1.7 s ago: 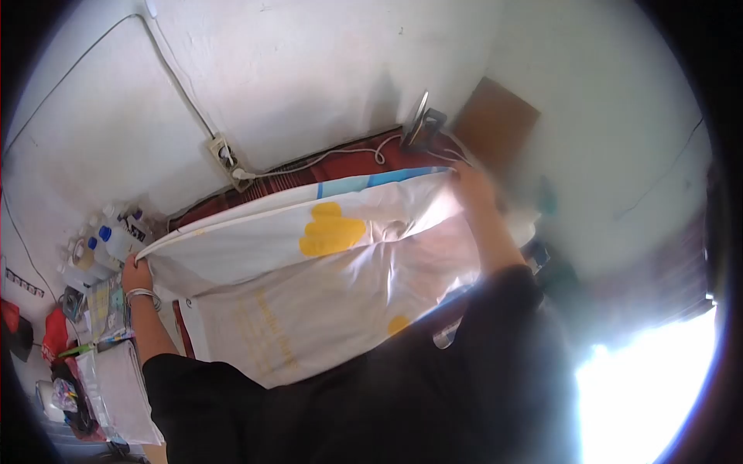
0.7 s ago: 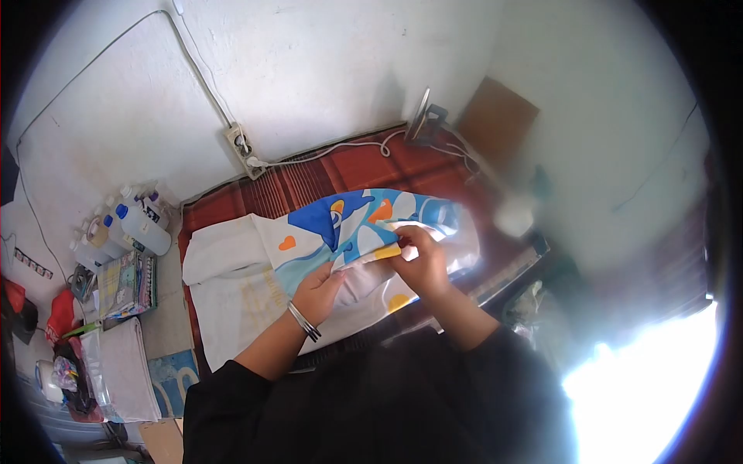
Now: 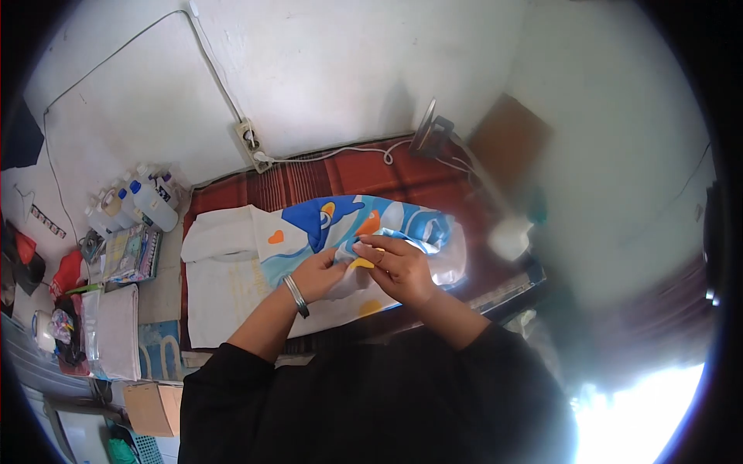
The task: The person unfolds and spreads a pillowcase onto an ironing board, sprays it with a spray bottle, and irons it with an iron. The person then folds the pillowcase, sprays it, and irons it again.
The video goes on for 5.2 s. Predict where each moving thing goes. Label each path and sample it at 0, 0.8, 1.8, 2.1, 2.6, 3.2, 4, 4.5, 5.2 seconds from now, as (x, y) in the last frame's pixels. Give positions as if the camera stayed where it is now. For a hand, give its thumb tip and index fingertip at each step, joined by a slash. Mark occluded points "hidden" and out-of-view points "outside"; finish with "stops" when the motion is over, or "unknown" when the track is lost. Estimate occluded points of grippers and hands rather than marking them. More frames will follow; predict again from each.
whale-print pillowcase: (319, 253) (357, 250) (162, 324) (194, 342) (204, 333) (159, 327) (246, 254) (257, 252) (217, 259)
left hand: (350, 259)/(354, 260) (276, 154)/(265, 154) (33, 242)/(45, 240) (109, 330)/(106, 318) (141, 368)/(132, 361) (98, 349)/(105, 338) (182, 370)/(161, 366) (203, 386)/(199, 372) (185, 298)/(175, 276)
right hand: (374, 264)/(360, 247) (443, 303)/(440, 279) (600, 135)/(594, 118) (538, 230)/(543, 208) (284, 365)/(276, 320) (314, 205)/(332, 191) (383, 270)/(396, 256) (391, 292)/(402, 283) (348, 246)/(343, 239)

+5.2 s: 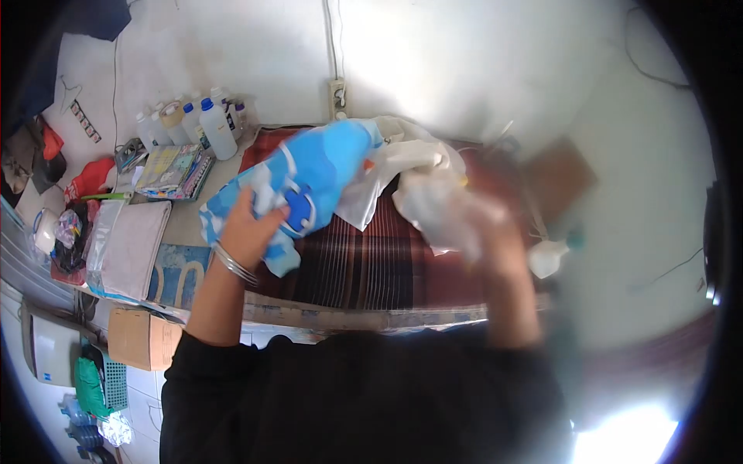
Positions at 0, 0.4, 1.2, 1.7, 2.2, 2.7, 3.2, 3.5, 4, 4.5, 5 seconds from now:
whale-print pillowcase: (342, 180) (358, 195) (393, 197) (403, 199) (407, 198) (379, 188) (388, 190) (383, 182) (345, 157) (338, 159) (399, 156)
left hand: (286, 209)/(271, 186) (389, 241)/(383, 232) (448, 243)/(447, 231) (443, 237)/(448, 212) (453, 218)/(462, 204) (414, 191)/(418, 170) (339, 205)/(359, 192) (318, 210)/(317, 188) (362, 227)/(362, 213) (385, 235)/(380, 235) (284, 257)/(291, 246)
right hand: (472, 205)/(460, 200) (402, 266)/(407, 258) (441, 268)/(449, 266) (465, 247)/(461, 248) (452, 261)/(454, 236) (429, 225)/(432, 204) (465, 133)/(467, 122) (454, 91)/(459, 86) (349, 10)/(370, 4) (318, 5)/(341, 4) (592, 6)/outside

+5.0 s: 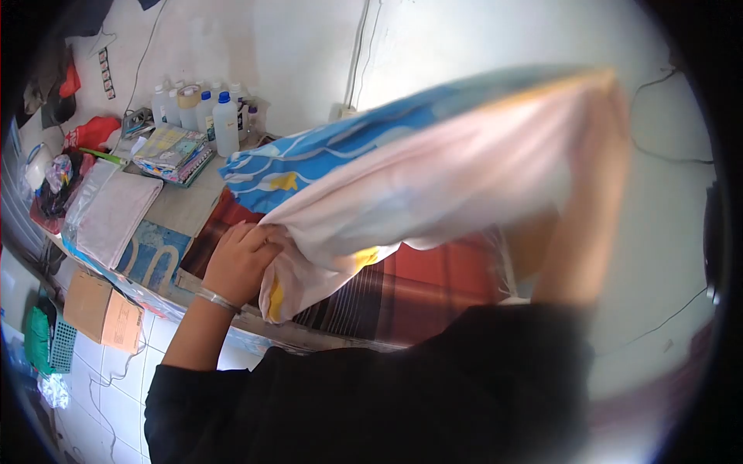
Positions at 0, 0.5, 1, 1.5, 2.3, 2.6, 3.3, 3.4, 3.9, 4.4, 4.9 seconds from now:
whale-print pillowcase: (401, 186) (410, 306) (413, 294) (371, 265) (377, 253) (392, 237) (422, 145) (410, 142) (442, 126) (473, 126) (444, 133)
left hand: (268, 258)/(277, 249) (361, 360)/(389, 334) (303, 301)/(315, 290) (284, 321)/(279, 308) (301, 315)/(292, 296) (268, 259)/(259, 244) unknown
right hand: (594, 84)/(585, 71) (652, 355)/(653, 348) (648, 181)/(643, 172) (555, 60)/(551, 63) (551, 79)/(551, 82) (565, 94)/(565, 98) (673, 164)/(662, 156) (642, 188)/(631, 163) (642, 129)/(649, 124) (678, 158)/(681, 159) (616, 115)/(619, 116)

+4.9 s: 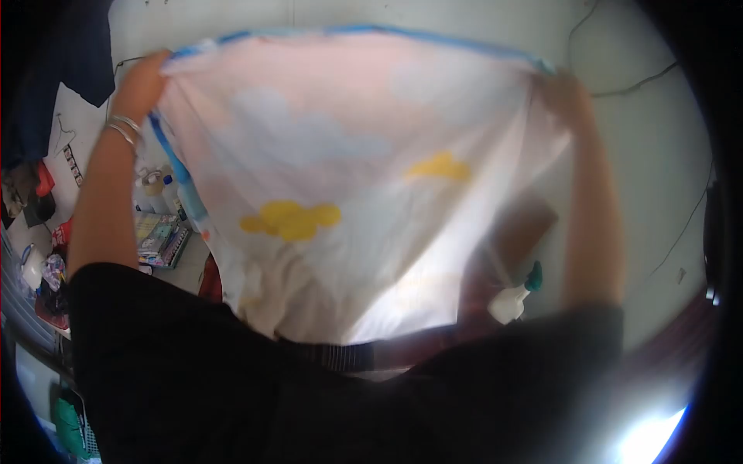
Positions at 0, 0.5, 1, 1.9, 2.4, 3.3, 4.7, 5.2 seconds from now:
whale-print pillowcase: (354, 180) (211, 165) (185, 286) (307, 273) (343, 277) (313, 291) (311, 299) (301, 300)
right hand: (543, 79)/(548, 77) (419, 67)/(433, 66) (225, 126)/(224, 124) (406, 186)/(405, 185) (431, 223)/(432, 223) (449, 321)/(457, 320) (448, 337)/(459, 338) (450, 267)/(453, 261)

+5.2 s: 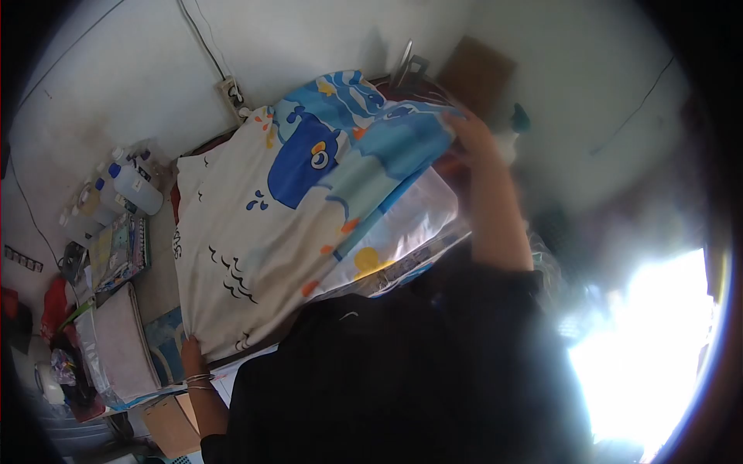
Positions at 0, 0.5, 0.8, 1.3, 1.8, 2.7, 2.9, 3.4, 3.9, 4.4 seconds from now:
whale-print pillowcase: (296, 209) (303, 207) (291, 211) (280, 136) (304, 100) (324, 185) (315, 207) (298, 239) (303, 233) (310, 209)
left hand: (195, 339)/(193, 338) (194, 337)/(189, 333) (198, 338)/(196, 342) (64, 279)/(68, 260) (29, 142)/(35, 134) (220, 351)/(215, 353) (261, 357)/(234, 341) (213, 347)/(204, 343) (226, 374)/(219, 373) (237, 354)/(229, 360)
right hand: (445, 114)/(441, 110) (442, 204)/(453, 198) (441, 194)/(438, 194) (476, 11)/(461, 18) outside (476, 192)/(474, 192) (480, 174)/(475, 175) (480, 148)/(474, 149) (483, 193)/(478, 193) (482, 210)/(480, 207)

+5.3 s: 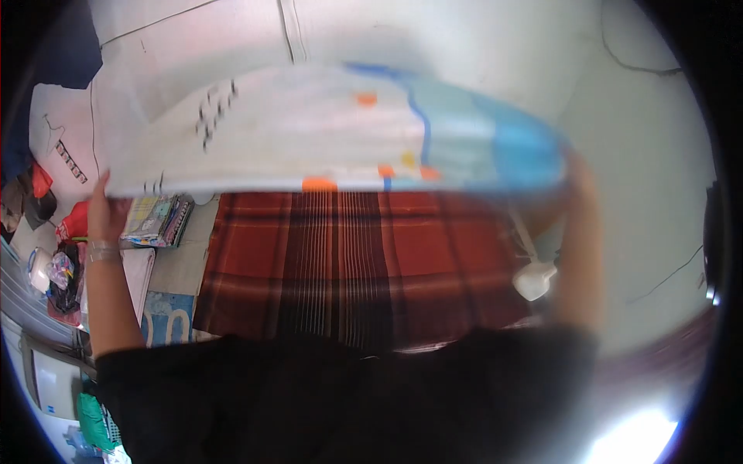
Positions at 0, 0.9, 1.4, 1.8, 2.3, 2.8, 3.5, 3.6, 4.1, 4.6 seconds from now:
whale-print pillowcase: (337, 133) (353, 272) (357, 262) (352, 253) (349, 256) (351, 253) (350, 258) (358, 252) (366, 271) (370, 271)
left hand: (108, 173)/(120, 168) (205, 344)/(201, 351) (236, 238)/(228, 241) (232, 195)/(225, 198) (244, 191)/(233, 192) (246, 182)/(238, 187) (230, 252)/(220, 237) (226, 275)/(213, 262) (204, 316)/(200, 323) (197, 326)/(192, 335)
right hand: (560, 139)/(549, 138) (489, 319)/(496, 318) (471, 233)/(482, 232) (460, 209)/(470, 209) (450, 208)/(460, 211) (462, 204)/(473, 206) (453, 242)/(457, 227) (446, 276)/(451, 258) (495, 310)/(498, 317) (535, 302)/(545, 301)

